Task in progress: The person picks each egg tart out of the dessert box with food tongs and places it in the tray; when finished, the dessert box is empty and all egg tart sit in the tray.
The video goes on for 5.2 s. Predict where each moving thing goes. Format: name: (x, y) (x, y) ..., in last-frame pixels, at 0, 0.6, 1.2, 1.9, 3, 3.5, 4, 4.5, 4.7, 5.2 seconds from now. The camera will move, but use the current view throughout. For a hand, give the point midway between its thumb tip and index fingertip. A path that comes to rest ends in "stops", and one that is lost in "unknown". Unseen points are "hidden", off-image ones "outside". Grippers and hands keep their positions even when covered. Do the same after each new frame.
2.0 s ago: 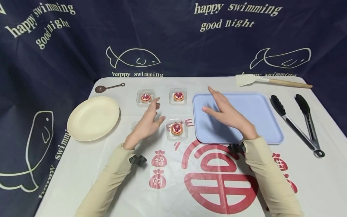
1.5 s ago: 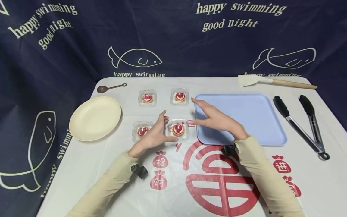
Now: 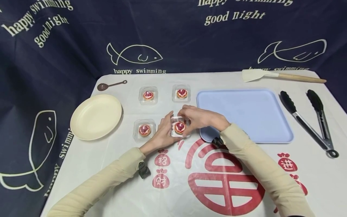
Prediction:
clear plastic dome lid: (179, 126) (180, 126) (180, 126) (180, 124) (179, 123) (181, 131) (181, 149) (182, 151) (181, 152) (181, 154)
left hand: (181, 125) (182, 125) (183, 125) (181, 126) (178, 118) (177, 132) (179, 152) (181, 154) (180, 153) (156, 132)
right hand: (184, 128) (183, 129) (184, 129) (183, 125) (190, 124) (189, 137) (190, 149) (190, 152) (191, 152) (181, 133)

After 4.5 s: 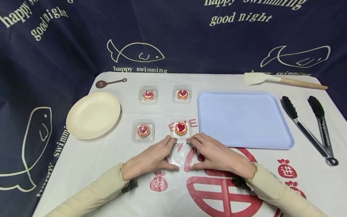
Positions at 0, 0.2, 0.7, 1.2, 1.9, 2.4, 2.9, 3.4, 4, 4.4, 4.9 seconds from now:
clear plastic dome lid: (143, 130) (143, 130) (143, 130) (143, 130) (142, 129) (143, 129) (143, 129) (142, 128) (141, 127) (142, 122) (140, 124)
left hand: (182, 156) (181, 156) (157, 133) (139, 131) (143, 130) (145, 129) (146, 128) (145, 128) (143, 129) (142, 123) (140, 119)
right hand: (192, 155) (192, 155) (183, 135) (164, 127) (148, 128) (150, 130) (150, 130) (150, 131) (148, 128) (148, 116) (149, 121)

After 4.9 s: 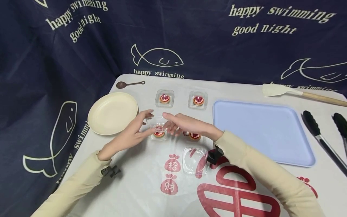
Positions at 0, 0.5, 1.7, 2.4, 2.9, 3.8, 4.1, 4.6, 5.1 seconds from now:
clear plastic dome lid: (157, 124) (158, 133) (156, 157) (158, 160) stops
left hand: (158, 119) (159, 132) (157, 160) (166, 138) (192, 100) (201, 100) stops
right hand: (166, 122) (164, 133) (163, 157) (208, 104) (213, 94) (205, 100) stops

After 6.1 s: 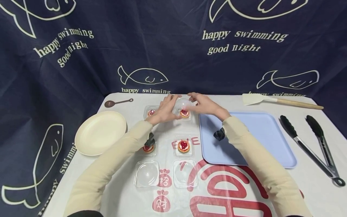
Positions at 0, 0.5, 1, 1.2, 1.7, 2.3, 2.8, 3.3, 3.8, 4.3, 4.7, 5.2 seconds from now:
clear plastic dome lid: (184, 105) (184, 106) (182, 116) (182, 121) (182, 128) (182, 128) (179, 128) (175, 129) stops
left hand: (185, 107) (184, 105) (181, 114) (180, 118) (181, 125) (181, 127) (178, 127) (160, 108) (153, 109) (154, 114) stops
right hand: (189, 102) (189, 105) (186, 112) (188, 119) (190, 127) (192, 129) (193, 129) (196, 119) (186, 113) (168, 109) (159, 109) (160, 114)

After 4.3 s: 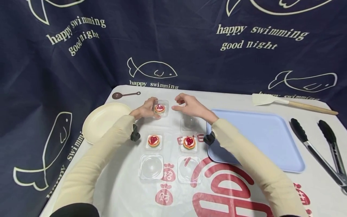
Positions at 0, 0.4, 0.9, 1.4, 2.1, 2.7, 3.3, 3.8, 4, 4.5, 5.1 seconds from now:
clear plastic dome lid: (160, 107) (161, 107) (160, 108) (160, 107) (160, 107) (160, 106) (159, 99) (160, 97) (159, 101) (159, 108) (160, 120)
left hand: (162, 109) (162, 109) (161, 108) (161, 107) (161, 106) (161, 106) (160, 99) (162, 97) (160, 96) (158, 106) (159, 120)
right hand: (177, 104) (167, 104) (168, 110) (166, 106) (166, 105) (166, 105) (164, 93) (167, 98) (167, 100) (165, 108) (167, 119)

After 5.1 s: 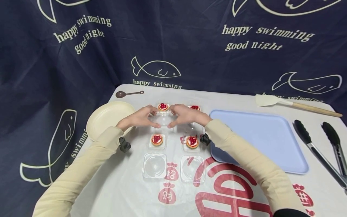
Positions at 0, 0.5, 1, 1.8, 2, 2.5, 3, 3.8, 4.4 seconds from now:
left hand: (162, 120) (161, 122) (161, 122) (161, 121) (158, 120) (166, 118) (190, 136) (191, 145) (190, 145)
right hand: (171, 118) (171, 121) (172, 121) (171, 121) (172, 118) (184, 112) (212, 115) (334, 130) unknown

